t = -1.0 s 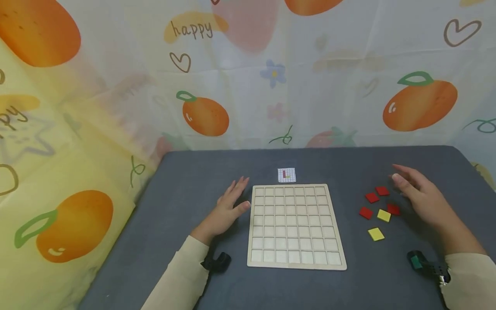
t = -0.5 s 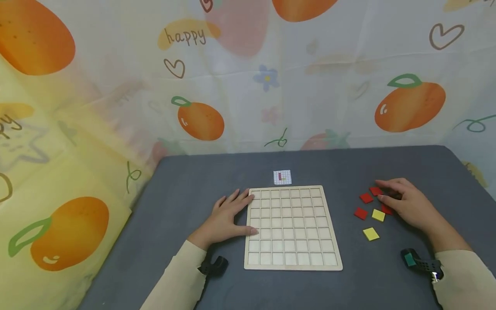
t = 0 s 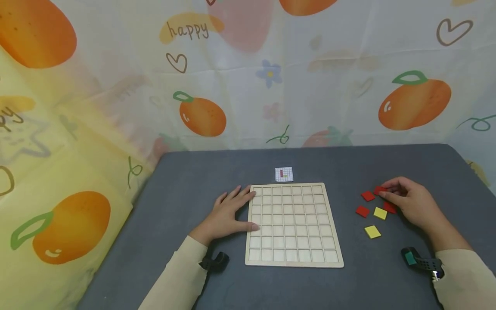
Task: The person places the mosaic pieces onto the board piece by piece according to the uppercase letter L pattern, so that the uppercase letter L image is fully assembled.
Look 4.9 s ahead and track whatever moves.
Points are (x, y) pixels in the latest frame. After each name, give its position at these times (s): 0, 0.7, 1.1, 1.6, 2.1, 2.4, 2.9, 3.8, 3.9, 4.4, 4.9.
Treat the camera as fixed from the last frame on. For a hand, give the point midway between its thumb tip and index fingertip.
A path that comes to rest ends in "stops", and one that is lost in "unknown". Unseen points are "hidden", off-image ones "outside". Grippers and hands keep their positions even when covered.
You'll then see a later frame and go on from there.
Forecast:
red square mosaic tile: (380, 189) (356, 186) (336, 189) (305, 186) (282, 186) (277, 193) (276, 199) stops
right hand: (373, 191) (352, 187) (331, 188) (301, 186) (279, 185) (274, 191) (273, 196) (273, 187) (276, 183) (299, 174) (333, 172)

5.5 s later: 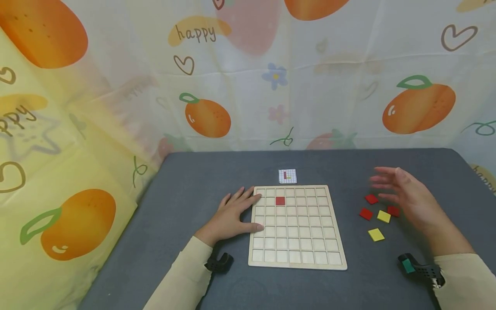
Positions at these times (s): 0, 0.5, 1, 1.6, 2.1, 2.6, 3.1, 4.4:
red square mosaic tile: (371, 199) (371, 199) (371, 199) (374, 197) (375, 194) (366, 193) (344, 199) (285, 206)
right hand: (375, 171) (371, 182) (365, 194) (363, 196) (364, 193) (357, 193) (336, 197) (281, 204)

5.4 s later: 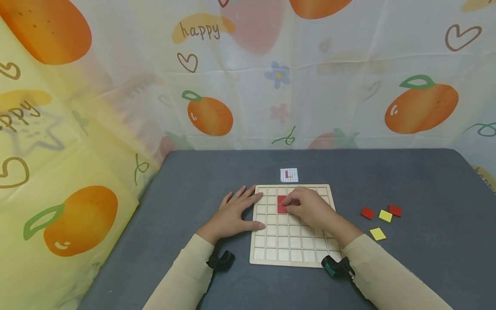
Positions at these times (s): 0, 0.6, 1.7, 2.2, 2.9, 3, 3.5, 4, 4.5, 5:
right hand: (279, 207) (276, 203) (312, 183) (345, 178) (375, 181) (373, 185) (360, 206) (360, 211) (359, 208) (360, 206)

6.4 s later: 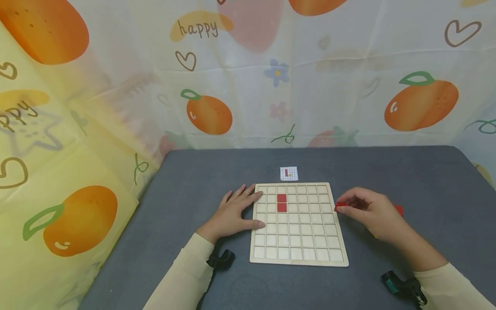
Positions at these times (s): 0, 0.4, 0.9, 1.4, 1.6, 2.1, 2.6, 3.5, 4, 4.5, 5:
red square mosaic tile: (340, 206) (320, 215) (298, 211) (284, 218) stops
right hand: (332, 208) (312, 215) (292, 211) (280, 215) (279, 215) (279, 216) (277, 216) (294, 192) (337, 184) (381, 177) (395, 185)

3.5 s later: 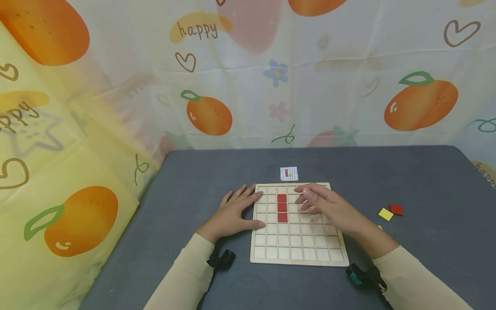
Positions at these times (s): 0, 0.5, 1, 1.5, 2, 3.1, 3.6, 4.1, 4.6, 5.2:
red square mosaic tile: (396, 210) (396, 210) (396, 210) (396, 210) (396, 210) (397, 200) (383, 201) (362, 206) (331, 216) (300, 221)
right hand: (294, 192) (337, 184) (380, 177) (394, 184) (385, 201) (387, 198) (375, 198) (355, 203) (325, 212) (295, 219)

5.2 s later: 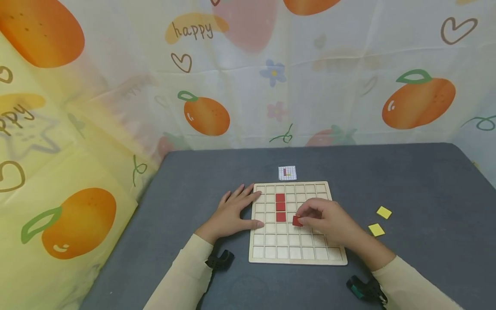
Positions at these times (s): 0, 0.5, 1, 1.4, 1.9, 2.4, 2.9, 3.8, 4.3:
red square mosaic tile: (298, 221) (283, 227) stops
right hand: (293, 219) (280, 223) (278, 225) (277, 228) (273, 220) (290, 198) (329, 189) (381, 193) (374, 210)

